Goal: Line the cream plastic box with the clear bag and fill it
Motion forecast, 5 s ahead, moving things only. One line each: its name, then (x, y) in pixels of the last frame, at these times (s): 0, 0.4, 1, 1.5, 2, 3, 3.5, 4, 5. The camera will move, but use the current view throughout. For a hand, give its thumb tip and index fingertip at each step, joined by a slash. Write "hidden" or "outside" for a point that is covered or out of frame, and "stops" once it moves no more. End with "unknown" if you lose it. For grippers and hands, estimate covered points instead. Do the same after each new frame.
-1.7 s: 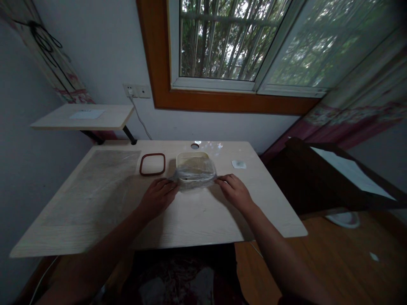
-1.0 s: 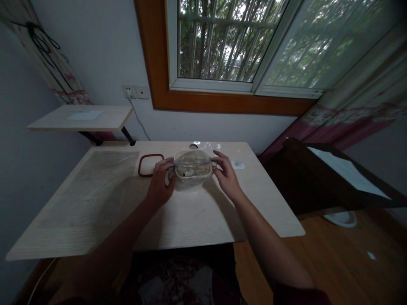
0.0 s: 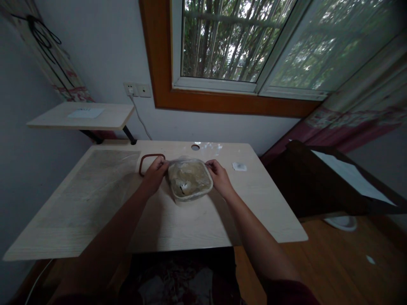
left hand: (170, 163)/(167, 168) (171, 174)/(166, 176) (173, 190)/(166, 180) (165, 192)/(166, 179) (184, 200)/(173, 172) (172, 192)/(164, 159) (184, 199)/(176, 161) (183, 200)/(182, 178) (183, 196)/(180, 196)
right hand: (206, 166)/(205, 166) (205, 179)/(206, 179) (205, 190)/(207, 182) (205, 192)/(206, 181) (193, 199)/(197, 173) (205, 169)/(200, 164) unknown

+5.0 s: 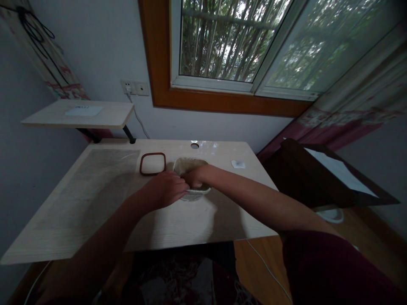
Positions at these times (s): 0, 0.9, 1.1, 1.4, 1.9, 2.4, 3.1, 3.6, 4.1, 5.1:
cream plastic box: (192, 178) (190, 181) (190, 182) (190, 183) (184, 183) (183, 179) (186, 176) (185, 177) stops
clear plastic bag: (192, 176) (190, 180) (189, 181) (190, 182) (183, 181) (183, 177) (186, 172) (184, 171) (183, 174) (184, 177)

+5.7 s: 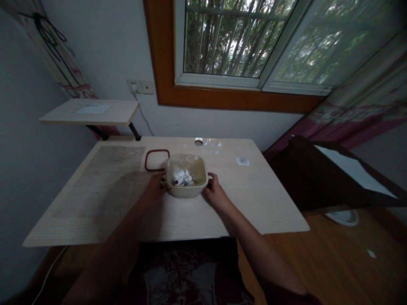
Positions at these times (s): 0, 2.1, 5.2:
left hand: (168, 188)/(168, 175) (167, 178)/(175, 161) (171, 196)/(168, 162)
right hand: (203, 188)/(206, 175) (183, 192)/(177, 193) (222, 173)/(214, 164)

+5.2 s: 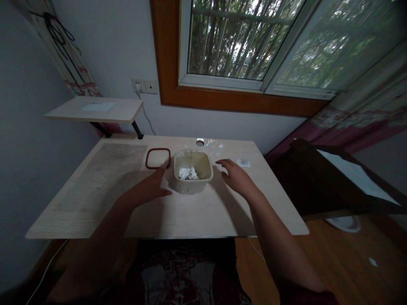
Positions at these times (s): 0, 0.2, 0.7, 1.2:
left hand: (171, 194)/(169, 160) (175, 188)/(168, 150) (187, 194)/(186, 162) (188, 195)/(188, 172)
right hand: (223, 173)/(214, 164) (211, 156)/(203, 153) unknown

